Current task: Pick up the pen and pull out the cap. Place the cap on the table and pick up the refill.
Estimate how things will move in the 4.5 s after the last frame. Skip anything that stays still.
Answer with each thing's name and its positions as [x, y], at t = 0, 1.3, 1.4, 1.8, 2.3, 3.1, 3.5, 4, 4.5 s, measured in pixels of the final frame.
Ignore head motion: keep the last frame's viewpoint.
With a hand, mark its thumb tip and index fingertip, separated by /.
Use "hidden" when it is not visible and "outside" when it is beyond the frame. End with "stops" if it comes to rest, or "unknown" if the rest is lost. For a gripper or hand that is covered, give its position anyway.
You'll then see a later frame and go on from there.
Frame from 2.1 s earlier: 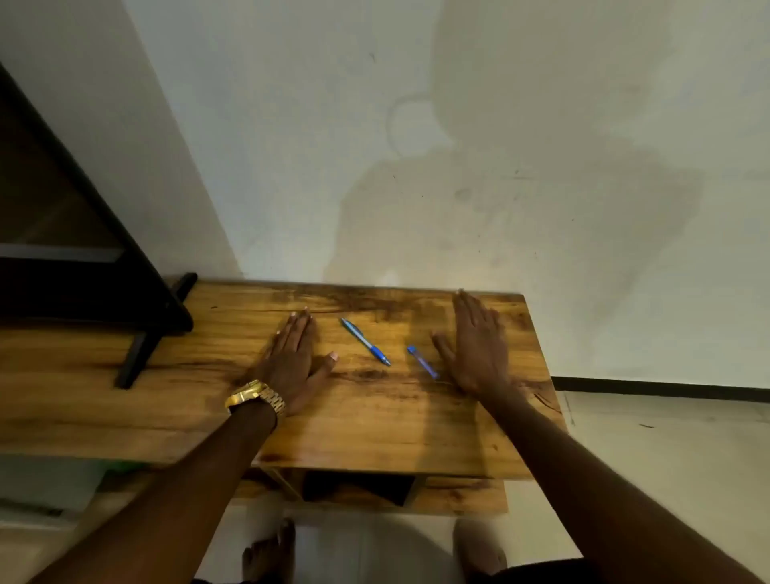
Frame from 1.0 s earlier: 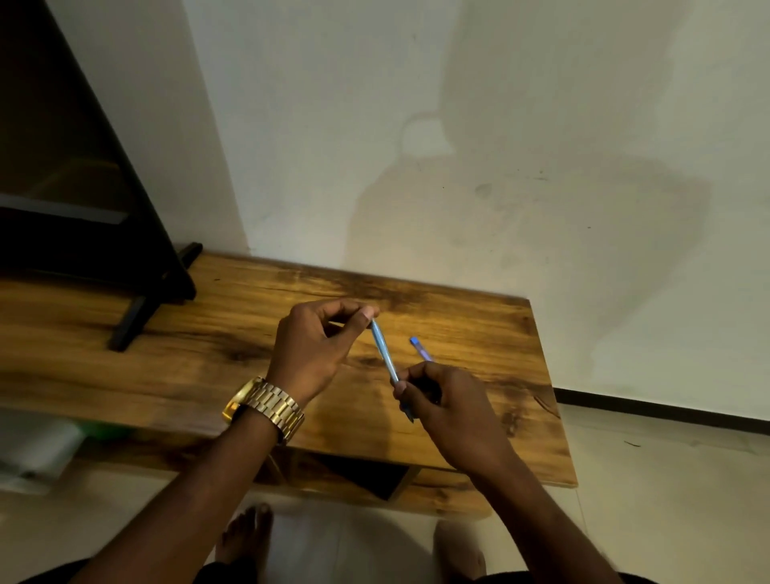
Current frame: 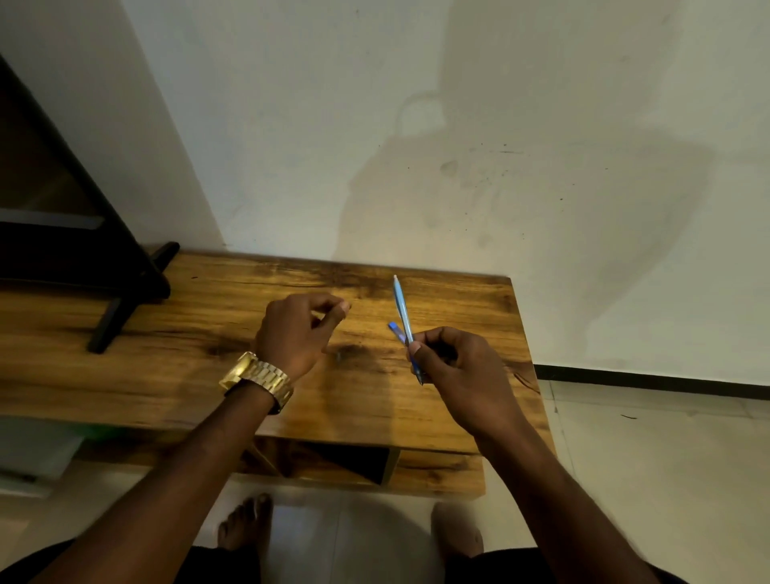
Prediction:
blue mechanical pencil: [408, 330] [387, 345] [391, 346] [384, 363] [369, 383] stops
translucent purple lead case: [401, 336] [401, 336] [401, 336] [401, 336] [395, 341] [390, 323] [373, 329] [400, 315] [413, 308]
small blue lead case cap: [392, 326] [392, 326] [392, 326] [392, 326] [387, 328] [378, 300] [361, 308] [296, 362] [300, 381]
tiny pencil eraser plug: [395, 277] hidden hidden [312, 365] stops
left hand: [346, 304]/[346, 307] [310, 358]/[300, 360] [313, 359]/[301, 362] [299, 330]/[290, 336] [282, 322]/[281, 328] [328, 313]/[326, 317] [353, 306]/[353, 304] [296, 357]/[290, 358] [297, 365]/[292, 363]
right hand: [414, 343]/[407, 346] [394, 360]/[392, 358] [398, 360]/[395, 356] [382, 374]/[388, 371] [387, 357]/[397, 353] [396, 342]/[396, 340] [382, 348]/[382, 345] [406, 336]/[406, 333] [419, 331]/[419, 328]

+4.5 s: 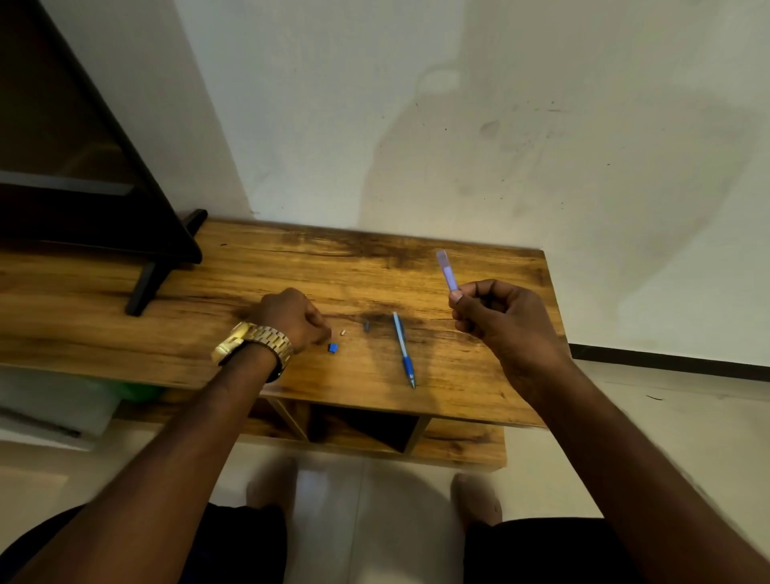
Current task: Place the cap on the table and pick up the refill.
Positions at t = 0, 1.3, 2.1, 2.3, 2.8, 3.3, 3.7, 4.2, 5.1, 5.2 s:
translucent purple lead case: [450, 276] [402, 304] [458, 302] [444, 324] hidden hidden hidden hidden hidden hidden
thin black pencil lead: hidden [382, 315] [365, 301] [353, 303] [354, 306] [360, 309] [362, 307] [364, 304] hidden hidden
left hand: [328, 332]/[323, 331] [328, 270]/[403, 247] [283, 261]/[365, 231] [273, 262]/[359, 233] [276, 257]/[366, 235] [286, 253]/[374, 238] [288, 249]/[377, 239] [293, 251]/[380, 240] [397, 279]/[397, 276] [395, 278]/[395, 276]
right hand: [456, 298]/[455, 296] [429, 287]/[424, 278] [468, 304]/[476, 315] [450, 330]/[458, 338] [390, 304]/[389, 292] [384, 313]/[385, 306] [386, 312]/[386, 308] [389, 311]/[389, 307] [407, 294]/[401, 288] [411, 293]/[403, 290]

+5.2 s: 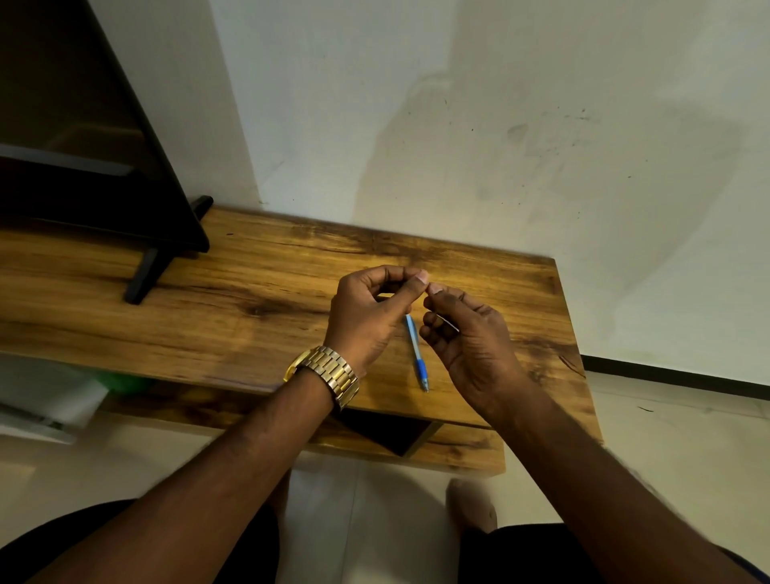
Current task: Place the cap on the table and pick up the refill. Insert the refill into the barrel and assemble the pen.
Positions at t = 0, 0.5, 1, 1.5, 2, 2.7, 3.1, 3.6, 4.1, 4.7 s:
blue mechanical pencil: [416, 352] [414, 341] [448, 316] [466, 322] [460, 322] [452, 324] [488, 290] [512, 288] [448, 303] [437, 316]
tiny pencil eraser plug: hidden hidden hidden hidden hidden hidden [354, 331] [381, 308] [413, 280] [413, 274]
left hand: [421, 278]/[421, 276] [377, 262]/[378, 264] [406, 262]/[409, 258] [421, 273]/[425, 271] [421, 279]/[422, 273] [422, 291]/[419, 269] [333, 319]/[337, 314] [351, 326]/[344, 327] [405, 276]/[401, 264] [405, 275]/[405, 265]
right hand: [434, 295]/[427, 291] [418, 350]/[424, 344] [451, 334]/[452, 324] [458, 337]/[457, 326] [455, 336]/[454, 325] [442, 332]/[444, 323] [468, 294]/[469, 292] [474, 294]/[475, 290] [438, 317]/[440, 313] [437, 326]/[434, 317]

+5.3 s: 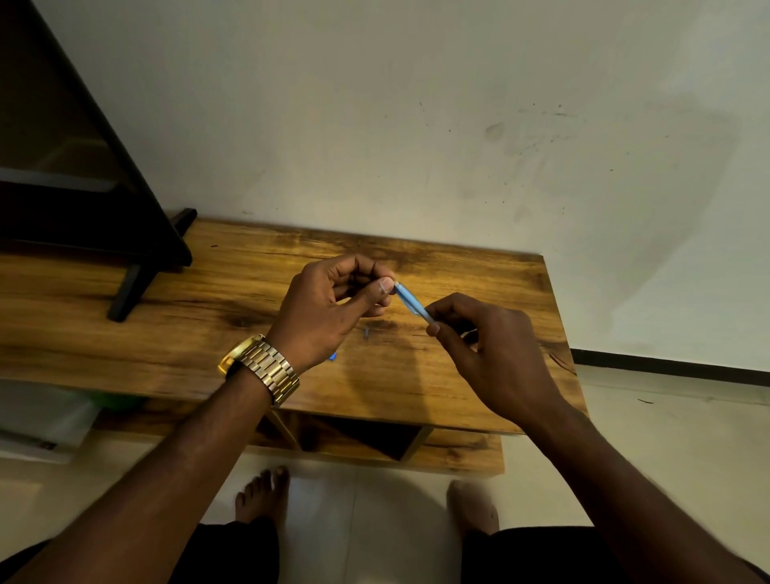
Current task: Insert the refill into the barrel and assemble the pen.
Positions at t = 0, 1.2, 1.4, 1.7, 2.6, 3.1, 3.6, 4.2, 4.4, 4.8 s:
blue mechanical pencil: [430, 319] [427, 321] [429, 321] [461, 290] [431, 295] [414, 307] [435, 311] [414, 318] [396, 336] [392, 346]
clear pencil end cap: [367, 332] [367, 332] [367, 332] [368, 329] [382, 257] [379, 262] [398, 282] [392, 274] [382, 303] [380, 313]
tiny pencil eraser plug: [395, 283] [391, 298] [395, 285] [435, 244] [403, 255] hidden hidden hidden hidden hidden
left hand: [385, 289]/[390, 280] [384, 300]/[383, 292] [384, 287]/[386, 276] [366, 323]/[362, 316] [370, 258]/[376, 249] [367, 264]/[373, 254] [388, 284]/[394, 272] [352, 302]/[354, 273] [320, 334]/[327, 328] [328, 348]/[334, 337]
right hand: [436, 322]/[425, 313] [437, 327]/[426, 315] [435, 323]/[428, 313] [466, 298]/[459, 293] [437, 307]/[431, 298] [423, 311]/[417, 302] [442, 317]/[433, 305] [415, 322]/[418, 318] [401, 344]/[403, 340] [393, 339]/[405, 337]

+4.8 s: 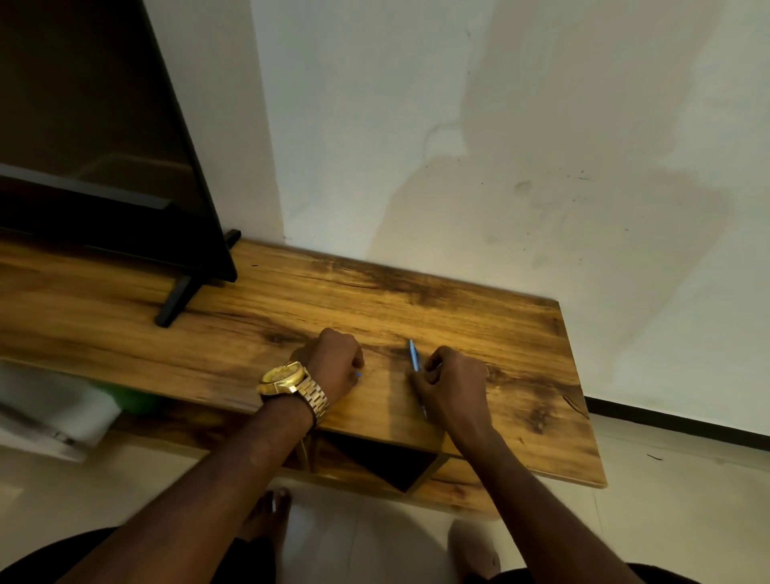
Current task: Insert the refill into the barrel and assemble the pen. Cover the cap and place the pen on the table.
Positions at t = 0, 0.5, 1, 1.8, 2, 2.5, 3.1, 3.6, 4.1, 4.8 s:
translucent purple lead case: hidden [466, 365] [456, 334] [443, 336] [444, 335] [443, 336] [448, 339] [445, 337] [459, 361] [460, 364]
small blue lead case cap: [359, 374] hidden hidden hidden hidden hidden hidden hidden [454, 346] [453, 348]
left hand: [355, 370]/[361, 360] [375, 368]/[371, 364] [404, 317]/[402, 311] [416, 326]/[413, 319] [417, 326]/[414, 316] [415, 331]/[414, 324] [425, 331]/[423, 324] [426, 322]/[422, 307] [382, 364]/[364, 316] [379, 378]/[356, 324]
right hand: [417, 367]/[428, 366] [466, 366]/[479, 373] [460, 348]/[465, 348] [454, 350]/[461, 341] [455, 348]/[462, 338] [457, 351]/[462, 340] [458, 354]/[464, 342] [449, 351]/[455, 343] [457, 363]/[462, 371] [472, 375]/[474, 374]

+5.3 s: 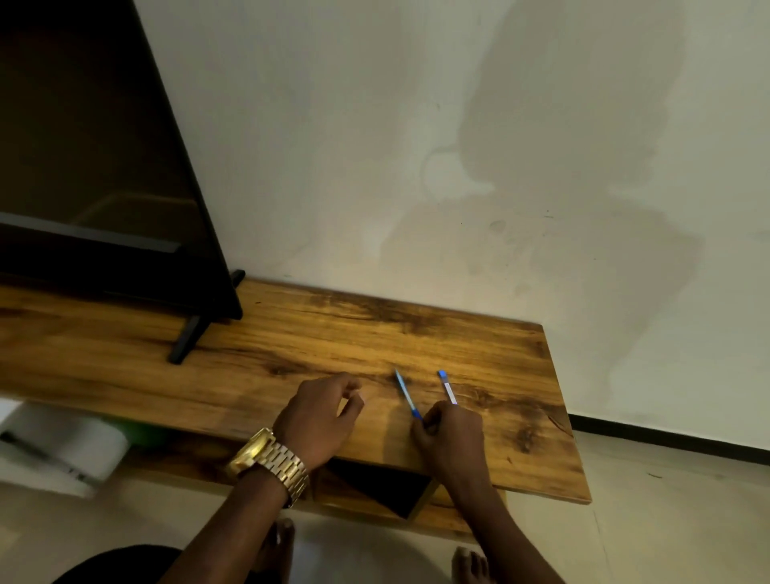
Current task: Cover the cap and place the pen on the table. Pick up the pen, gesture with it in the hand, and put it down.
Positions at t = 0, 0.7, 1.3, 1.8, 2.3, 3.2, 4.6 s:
blue mechanical pencil: [411, 406] [355, 369] [360, 378] [370, 380] [358, 378] [344, 375] [349, 376]
clear pencil end cap: [396, 370] [320, 334] [325, 345] [333, 344] [318, 343] [303, 338] [307, 339]
left hand: [363, 392]/[361, 380] [318, 322]/[331, 359] [327, 335]/[336, 374] [334, 335]/[342, 371] [319, 333]/[329, 369] [306, 329]/[314, 366] [309, 327]/[318, 365]
right hand: [420, 416]/[425, 418] [424, 413]/[430, 400] [427, 432]/[433, 424] [425, 437]/[432, 428] [422, 418]/[426, 398] [469, 393]/[475, 360] [465, 395]/[473, 360]

